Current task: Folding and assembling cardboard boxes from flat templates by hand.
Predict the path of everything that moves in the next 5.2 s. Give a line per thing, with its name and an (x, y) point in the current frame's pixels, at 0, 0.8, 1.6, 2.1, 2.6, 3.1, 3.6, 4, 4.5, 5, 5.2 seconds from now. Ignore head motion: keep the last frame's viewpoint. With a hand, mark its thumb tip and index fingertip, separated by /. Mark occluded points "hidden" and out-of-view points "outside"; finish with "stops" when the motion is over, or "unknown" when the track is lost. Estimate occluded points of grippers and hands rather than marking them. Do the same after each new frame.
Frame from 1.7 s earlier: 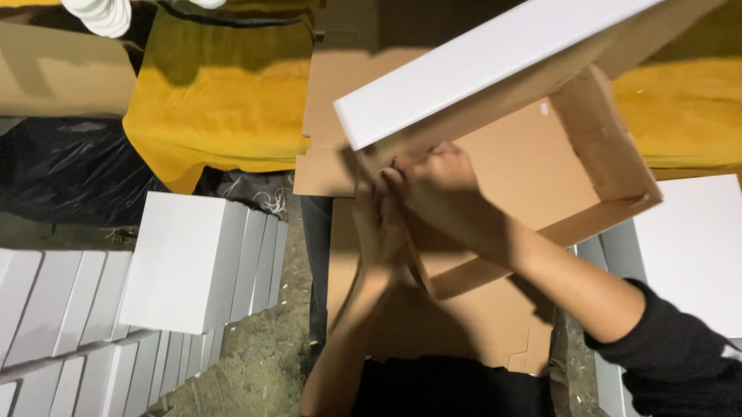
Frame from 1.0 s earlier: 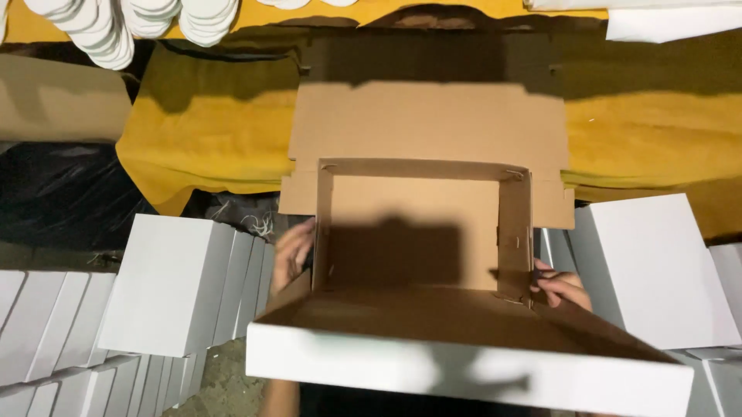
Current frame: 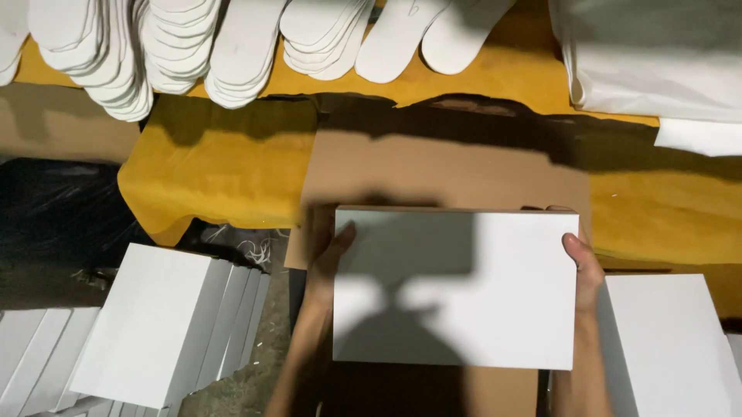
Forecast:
white cardboard shoebox: (456, 288) (455, 288) (113, 345) (110, 329) (114, 332) (119, 329) (121, 322) stops
brown and white foldable cardboard box template: (446, 185) (446, 185) (446, 185) (446, 185) (446, 185) (446, 185) (446, 185) (446, 185) (442, 243) (443, 238) (443, 247)
left hand: (369, 197)/(339, 177) (353, 229)/(350, 201) outside (76, 411)/(87, 396) outside/(80, 414) outside/(81, 415) outside outside outside (410, 379)/(413, 359) outside
right hand: (572, 231)/(548, 205) (556, 237)/(555, 216) (393, 324)/(378, 299) (387, 321)/(377, 314) (390, 318)/(381, 314) (393, 316)/(384, 312) (398, 340)/(390, 333) outside outside (466, 402)/(474, 386) outside

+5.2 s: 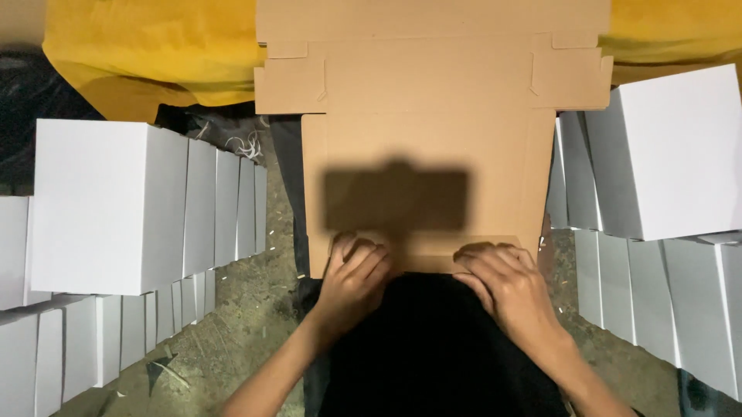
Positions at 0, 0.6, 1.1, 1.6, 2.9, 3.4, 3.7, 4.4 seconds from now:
brown and white foldable cardboard box template: (429, 87) (435, 78) (443, 73) (431, 93) (447, 121) (444, 112) (439, 108) (434, 72)
left hand: (379, 265)/(387, 262) (328, 220)/(295, 184) (346, 225)/(304, 187) (316, 254)/(307, 234) (358, 289)/(371, 284) (328, 280)/(335, 252) (325, 274)/(325, 268) (374, 246)/(376, 234)
right hand: (454, 277)/(457, 263) (523, 212)/(553, 195) (521, 216)/(554, 192) (551, 257)/(552, 237) (584, 269)/(589, 298) (560, 270)/(562, 255) (568, 284)/(553, 270) (489, 231)/(486, 234)

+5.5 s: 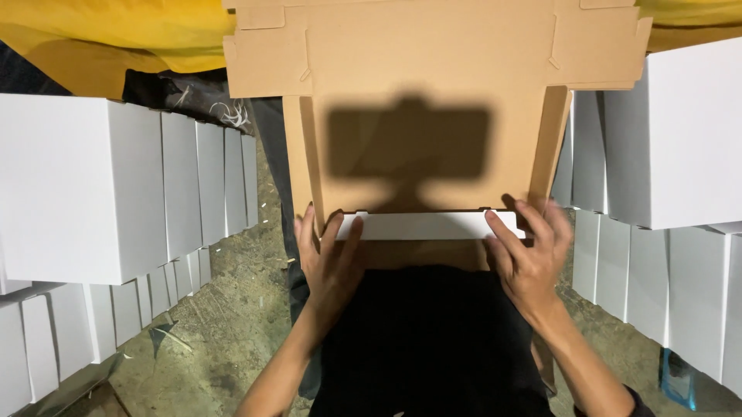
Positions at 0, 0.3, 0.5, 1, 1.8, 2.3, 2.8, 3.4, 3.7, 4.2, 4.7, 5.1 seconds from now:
brown and white foldable cardboard box template: (431, 70) (429, 69) (429, 69) (428, 78) (422, 66) (419, 70) (426, 75) (423, 81) (418, 80) (414, 78) (410, 72) (382, 67)
left hand: (360, 237)/(362, 221) (365, 237)/(376, 224) (370, 235)/(378, 223) (364, 248)/(368, 239) (369, 140)/(367, 108) (248, 7)/(226, 8) (338, 23)/outside (378, 56)/(383, 3) (372, 63)/(385, 1) outside outside outside
right hand: (490, 232)/(489, 217) (488, 229)/(486, 231) (480, 223)/(480, 228) (479, 243)/(483, 243) (501, 141)/(535, 95) outside outside outside outside outside outside outside

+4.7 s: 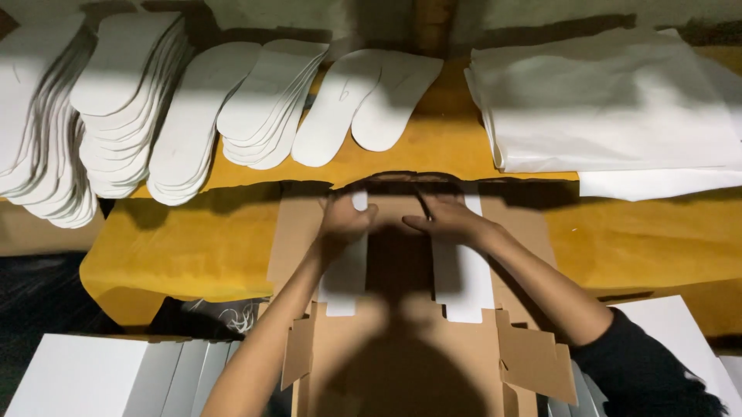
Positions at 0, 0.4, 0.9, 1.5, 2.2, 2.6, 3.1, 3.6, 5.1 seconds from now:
brown and white foldable cardboard box template: (402, 324) (381, 325) (354, 366) (423, 331) (437, 314) (435, 315) (440, 344) (442, 338) (438, 365)
left hand: (386, 202)/(359, 192) (241, 254)/(235, 234) (188, 297)/(179, 280) (263, 377)/(249, 361) (337, 172)/(324, 178) (308, 227)/(307, 217) (223, 329)/(257, 283) (290, 411)/(294, 411) outside
right hand: (395, 212)/(413, 196) (532, 234)/(521, 209) (492, 255)/(498, 248) (495, 210)/(499, 200) (436, 225)/(434, 204) (491, 189)/(506, 203) outside/(530, 379) outside outside

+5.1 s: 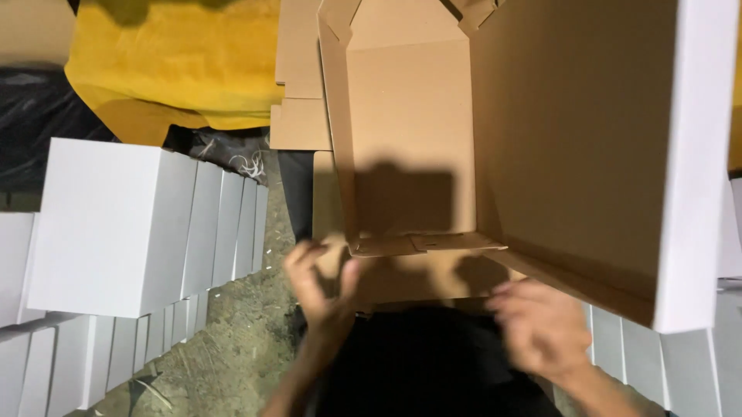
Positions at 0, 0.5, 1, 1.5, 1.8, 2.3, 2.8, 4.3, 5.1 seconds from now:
brown and white foldable cardboard box template: (464, 145) (460, 141) (461, 129) (465, 126) (464, 129) (465, 125) (481, 132) (378, 161) (378, 155)
left hand: (352, 263)/(324, 247) (363, 293)/(350, 268) (380, 258)/(350, 224) (369, 251)/(349, 214) (371, 250)/(349, 213) (448, 237)/(459, 209) (462, 241)/(509, 216) (484, 176)/(482, 162) (453, 277)/(456, 262)
right hand: (523, 308)/(497, 317) (486, 271)/(488, 242) (480, 257)/(484, 225) (481, 248)/(479, 233) (493, 240)/(496, 228) (490, 231)/(494, 220) (495, 242)/(496, 244) (505, 203)/(498, 183) (462, 272)/(471, 267)

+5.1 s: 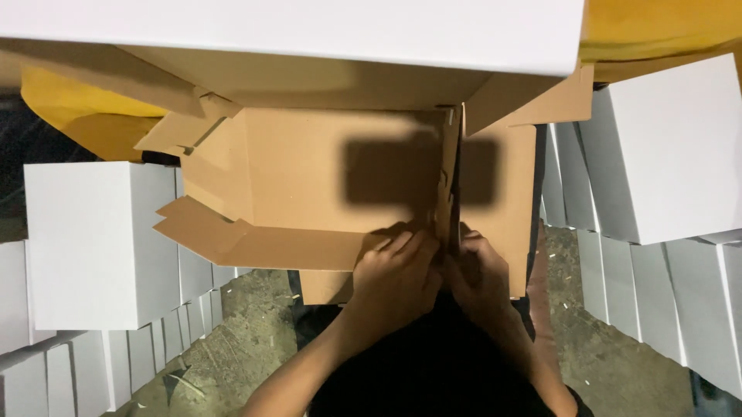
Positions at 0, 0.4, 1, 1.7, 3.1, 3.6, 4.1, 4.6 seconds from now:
brown and white foldable cardboard box template: (342, 145) (333, 145) (324, 142) (364, 137) (314, 104) (340, 109) (324, 101) (335, 107)
left hand: (430, 266)/(434, 249) (431, 262)/(431, 246) (421, 247)/(423, 250) (295, 295)/(324, 266) (337, 236)/(338, 239) (349, 246)/(360, 225) (373, 222)/(395, 203) (388, 229)/(401, 215)
right hand: (446, 256)/(455, 250) (454, 264)/(440, 248) (435, 234)/(439, 228) outside (418, 194)/(413, 201) (422, 198)/(416, 200) (416, 208)/(436, 220) (411, 214)/(424, 218)

